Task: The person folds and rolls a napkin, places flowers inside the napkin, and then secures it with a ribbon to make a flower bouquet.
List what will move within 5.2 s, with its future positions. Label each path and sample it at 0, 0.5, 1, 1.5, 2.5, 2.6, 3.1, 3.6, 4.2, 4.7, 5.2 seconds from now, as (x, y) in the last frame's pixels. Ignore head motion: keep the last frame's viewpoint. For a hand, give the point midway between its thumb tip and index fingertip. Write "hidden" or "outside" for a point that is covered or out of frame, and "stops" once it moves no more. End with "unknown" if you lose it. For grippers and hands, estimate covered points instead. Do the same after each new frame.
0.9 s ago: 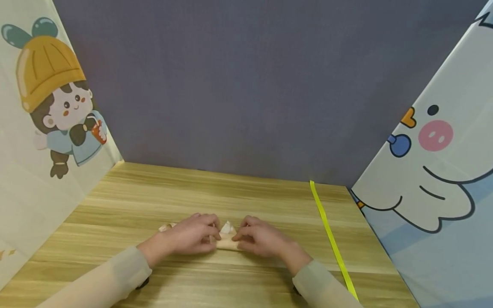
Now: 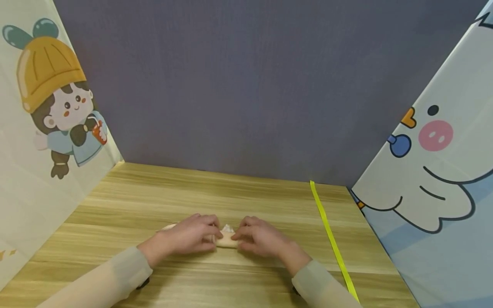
peach cloth napkin: (227, 241) (228, 240) (228, 239) (226, 238) (229, 240) (229, 240) (230, 240) (236, 237) (240, 237) stops
left hand: (220, 245) (221, 238) (221, 243) (221, 238) (227, 240) (227, 240) (232, 239) (235, 235) (239, 238) (239, 242) (239, 243)
right hand: (237, 245) (236, 240) (236, 244) (234, 244) (233, 246) (233, 246) (235, 247) (241, 244) (243, 238) stops

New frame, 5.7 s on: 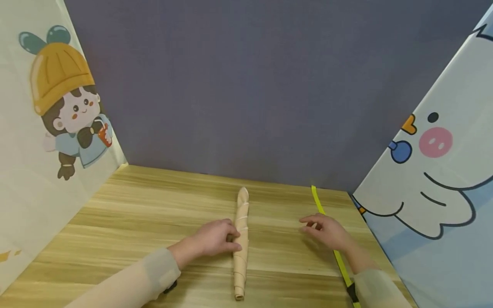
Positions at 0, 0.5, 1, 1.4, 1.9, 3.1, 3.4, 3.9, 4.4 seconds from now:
yellow ribbon: (332, 240) (332, 240) (333, 242) (334, 242) (321, 236) (289, 232) (288, 233) (283, 223) (267, 212)
right hand: (304, 227) (336, 235) (339, 248) (336, 246) (324, 239) (305, 221) (293, 227) (281, 218) (262, 203)

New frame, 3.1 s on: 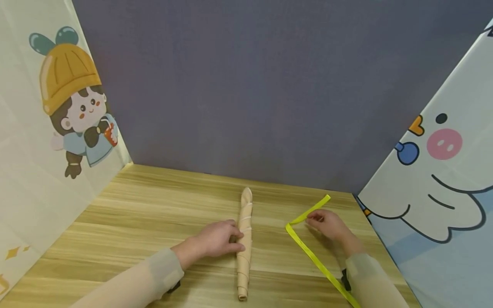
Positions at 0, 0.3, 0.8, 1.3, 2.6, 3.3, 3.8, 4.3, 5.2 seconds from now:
yellow ribbon: (293, 234) (292, 234) (287, 224) (271, 213) (268, 214) (268, 215) (254, 204) (244, 227) (255, 234)
right hand: (309, 222) (297, 228) (285, 219) (266, 204) (269, 203) (262, 205) (255, 184) (232, 205) (257, 228)

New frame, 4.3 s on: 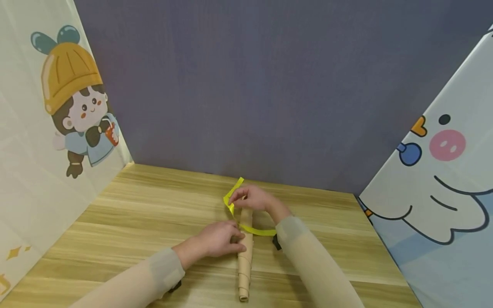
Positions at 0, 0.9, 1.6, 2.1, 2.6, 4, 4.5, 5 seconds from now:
peach cloth napkin: (246, 243) (247, 244) (247, 244) (247, 243) (253, 253) stops
yellow ribbon: (246, 228) (256, 234) (256, 236) (266, 214) (266, 207) (282, 198) (267, 195) (280, 200)
left hand: (245, 247) (246, 248) (245, 249) (246, 248) (253, 259) stops
right hand: (233, 206) (258, 228) (262, 238) (279, 214) (282, 198) (311, 209) (274, 200) (268, 205)

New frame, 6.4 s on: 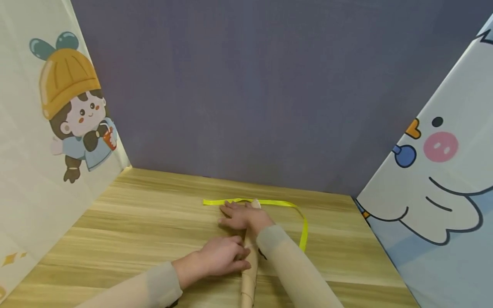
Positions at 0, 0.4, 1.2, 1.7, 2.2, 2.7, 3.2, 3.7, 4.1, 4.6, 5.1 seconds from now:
peach cloth napkin: (251, 256) (252, 257) (251, 253) (251, 245) (251, 241) stops
yellow ribbon: (273, 203) (265, 202) stops
left hand: (250, 265) (249, 266) (251, 260) (251, 247) stops
right hand: (219, 214) (211, 216) (265, 199) (286, 218) (292, 226) (303, 230) (309, 221) (315, 219) (319, 217) (283, 205) (278, 202)

